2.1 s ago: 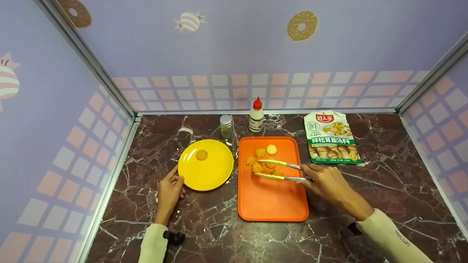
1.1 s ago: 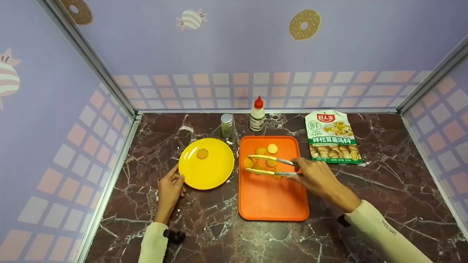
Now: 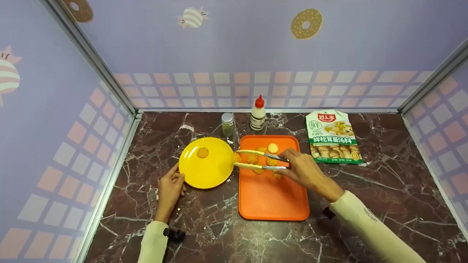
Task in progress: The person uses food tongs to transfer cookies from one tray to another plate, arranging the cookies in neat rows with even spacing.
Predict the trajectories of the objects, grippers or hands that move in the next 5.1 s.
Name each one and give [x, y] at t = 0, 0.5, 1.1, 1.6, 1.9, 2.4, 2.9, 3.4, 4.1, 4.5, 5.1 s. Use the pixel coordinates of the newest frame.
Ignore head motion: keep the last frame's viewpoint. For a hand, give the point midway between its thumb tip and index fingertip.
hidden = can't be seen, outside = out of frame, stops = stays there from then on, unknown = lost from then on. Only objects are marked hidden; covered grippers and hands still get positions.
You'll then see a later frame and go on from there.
metal tongs with yellow tips: [265, 161] [260, 162] [255, 162] [248, 159] [243, 158] [241, 156] [239, 155] [239, 155] [251, 153] [263, 153] [277, 154]
round pale golden cookie: [236, 157] [233, 160] [227, 158] [221, 156] [217, 155] [215, 153] stops
right hand: [274, 162] [269, 163] [263, 162] [256, 160] [251, 159] [248, 157] [245, 157] [245, 156] [260, 156] [268, 157] [284, 163]

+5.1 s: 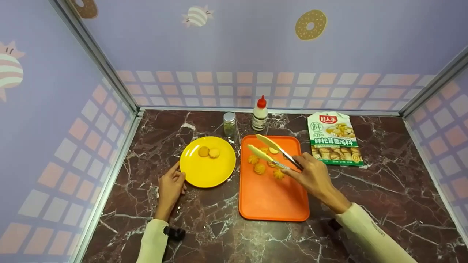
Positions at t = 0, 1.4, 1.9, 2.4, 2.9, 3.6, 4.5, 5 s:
metal tongs with yellow tips: [278, 155] [307, 167] [308, 170] [307, 174] [307, 179] stops
right hand: [285, 163] [315, 173] [317, 176] [319, 179] [317, 183] [315, 183] stops

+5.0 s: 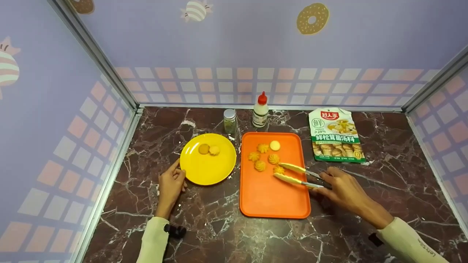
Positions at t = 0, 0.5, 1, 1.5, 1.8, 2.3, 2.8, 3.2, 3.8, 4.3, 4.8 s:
metal tongs with yellow tips: [305, 178] [304, 178] [305, 178] [302, 175] [301, 173] [295, 169] [286, 163] [280, 159] [268, 158] [260, 156] [256, 154]
golden swirl cookie: [279, 171] [278, 171] [278, 171] [275, 169] [273, 166] [267, 162] [259, 156] [253, 153] [241, 153] [234, 153] [231, 152]
right hand: [313, 181] [313, 183] [314, 184] [312, 181] [310, 179] [304, 171] [297, 168] [289, 163] [276, 161] [268, 158] [264, 156]

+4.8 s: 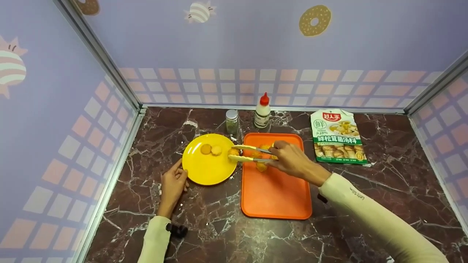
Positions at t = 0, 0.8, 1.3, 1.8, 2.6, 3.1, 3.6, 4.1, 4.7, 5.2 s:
metal tongs with yellow tips: [257, 155] [251, 152] [249, 153] [247, 153] [254, 155] [266, 157] [281, 155] [295, 156] [303, 158] [309, 161]
right hand: [265, 157] [259, 153] [258, 154] [255, 155] [261, 157] [273, 161] [289, 159] [300, 160] [310, 163] [315, 167]

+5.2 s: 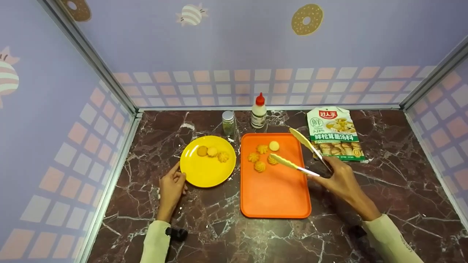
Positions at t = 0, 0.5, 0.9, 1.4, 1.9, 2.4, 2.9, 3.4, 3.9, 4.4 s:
metal tongs with yellow tips: [306, 159] [305, 163] [306, 164] [306, 169] [305, 170] [306, 167] [303, 167] [299, 165] stops
right hand: [313, 165] [312, 167] [312, 169] [311, 172] [310, 172] [310, 171] [307, 172] [305, 169] stops

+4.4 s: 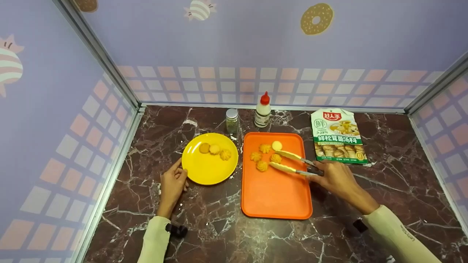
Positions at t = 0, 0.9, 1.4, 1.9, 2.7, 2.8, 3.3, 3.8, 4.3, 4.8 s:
metal tongs with yellow tips: [301, 166] [299, 166] [301, 163] [297, 162] [281, 159] [280, 159] [270, 158] [261, 157] [250, 156] [242, 158]
golden swirl cookie: [276, 158] [276, 157] [277, 155] [272, 154] [257, 153] [255, 152] [246, 152] [237, 152] [227, 151] [219, 154]
right hand: [306, 168] [305, 169] [307, 169] [304, 166] [288, 163] [286, 163] [276, 160] [266, 159] [256, 158] [248, 161]

